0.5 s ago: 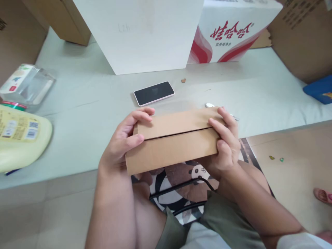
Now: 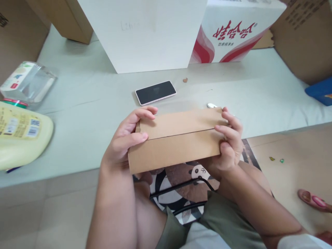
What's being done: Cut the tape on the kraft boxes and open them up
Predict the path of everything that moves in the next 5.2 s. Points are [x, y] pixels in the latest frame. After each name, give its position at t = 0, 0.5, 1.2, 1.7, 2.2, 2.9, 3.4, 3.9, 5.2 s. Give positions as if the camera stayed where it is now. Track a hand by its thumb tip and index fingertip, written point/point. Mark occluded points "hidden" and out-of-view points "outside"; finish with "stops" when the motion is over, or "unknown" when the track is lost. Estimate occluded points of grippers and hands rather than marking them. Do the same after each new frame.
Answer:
kraft cardboard box: [177, 140] [177, 140] [172, 147] [187, 131] [156, 160] [200, 157] [194, 156] [193, 153] [184, 145]
white utility knife: [221, 111] [221, 111] [221, 111] [221, 111] [221, 111] [221, 111] [221, 111] [221, 111] [299, 176]
left hand: [149, 137]/[151, 123] [150, 136]/[152, 123] [139, 165]/[145, 145] [183, 157]/[170, 119] [138, 184]/[144, 158] [173, 147]/[159, 129] [177, 127]/[165, 104] [169, 121]/[161, 101] [166, 117]/[162, 100]

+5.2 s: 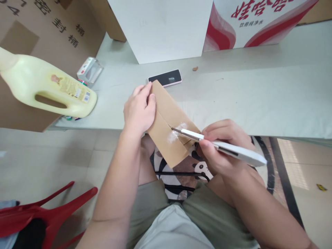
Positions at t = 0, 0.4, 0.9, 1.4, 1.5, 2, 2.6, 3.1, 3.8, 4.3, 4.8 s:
white utility knife: [223, 147] [220, 157] [217, 146] [212, 141] [212, 144] [213, 146] [216, 150] [237, 153] [217, 148] [219, 142] [220, 144]
right hand: [196, 140]/[203, 147] [201, 144]/[207, 157] [197, 138]/[207, 149] [197, 137]/[208, 148] [197, 139]/[208, 150] [200, 142]/[212, 153] [203, 145]/[214, 158] [223, 147]/[232, 159] [203, 146]/[213, 156] [201, 148]/[210, 155] [203, 145]/[212, 154]

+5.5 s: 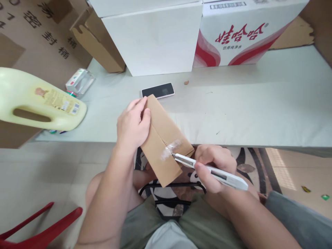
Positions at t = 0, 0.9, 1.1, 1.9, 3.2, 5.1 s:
kraft cardboard box: [163, 140] [151, 139] [153, 128] [167, 111] [144, 127] hidden
white utility knife: [210, 172] [199, 117] [195, 108] stops
left hand: [147, 109]/[149, 97] [126, 111]/[125, 98] [121, 114]/[120, 113] [136, 125]/[138, 121] [117, 118]/[122, 120] [97, 109]/[107, 111]
right hand: [194, 164]/[204, 174] [195, 129]/[192, 120] [184, 129]/[180, 132] [177, 130]/[189, 115] [189, 132]/[192, 122] unknown

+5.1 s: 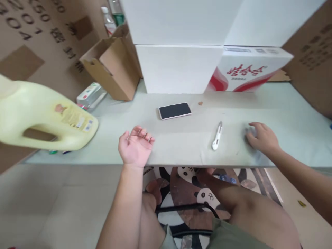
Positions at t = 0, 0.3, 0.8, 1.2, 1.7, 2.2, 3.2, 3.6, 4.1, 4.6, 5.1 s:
kraft cardboard box: [112, 69] [112, 69] [117, 72] [181, 151] [177, 149] [182, 147] [176, 141] [179, 123] [176, 130] [193, 140] [186, 140]
left hand: [128, 129]/[138, 130] [108, 129]/[117, 130] [96, 130]/[107, 129] [101, 136]/[119, 130] [129, 159]/[139, 141] [143, 149]/[151, 146] [144, 141]/[152, 131] [141, 131]/[146, 126] [155, 131]/[165, 136] [178, 146]/[173, 146] [150, 134]/[140, 131]

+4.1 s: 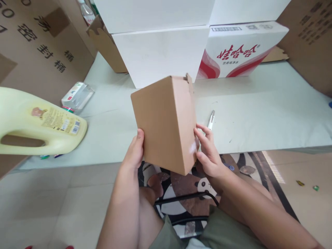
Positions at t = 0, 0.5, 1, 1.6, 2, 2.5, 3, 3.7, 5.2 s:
kraft cardboard box: [166, 124] [189, 132] [177, 134] [176, 135] [177, 134] [176, 136] [174, 142] [172, 140] [182, 129]
left hand: [140, 127]/[155, 131] [167, 140]/[164, 141] [134, 131]/[126, 129] [142, 132]/[131, 129] [139, 131]/[130, 131] [128, 139]/[126, 136] [124, 174]/[120, 156] [155, 139]/[161, 125] [165, 132]/[167, 119]
right hand: [196, 154]/[195, 130] [212, 145]/[204, 134] [198, 154]/[190, 139] [198, 154]/[190, 139] [199, 153]/[191, 139] [197, 153]/[190, 139] [194, 153]/[188, 140] [206, 140]/[198, 131] unknown

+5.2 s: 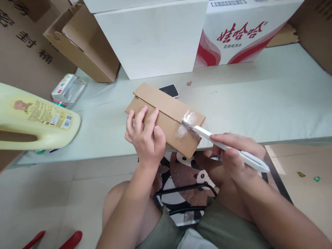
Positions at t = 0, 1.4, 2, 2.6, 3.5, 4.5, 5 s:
kraft cardboard box: [166, 119] [166, 121] [143, 128] [152, 120] [157, 142] [170, 106] outside
white utility knife: hidden [266, 141] [210, 109] stops
left hand: [156, 125]/[159, 111] [153, 128]/[154, 112] [92, 131]/[112, 130] [114, 140]/[119, 121] [123, 129]/[120, 134] [98, 138]/[104, 121] [108, 128]/[115, 120]

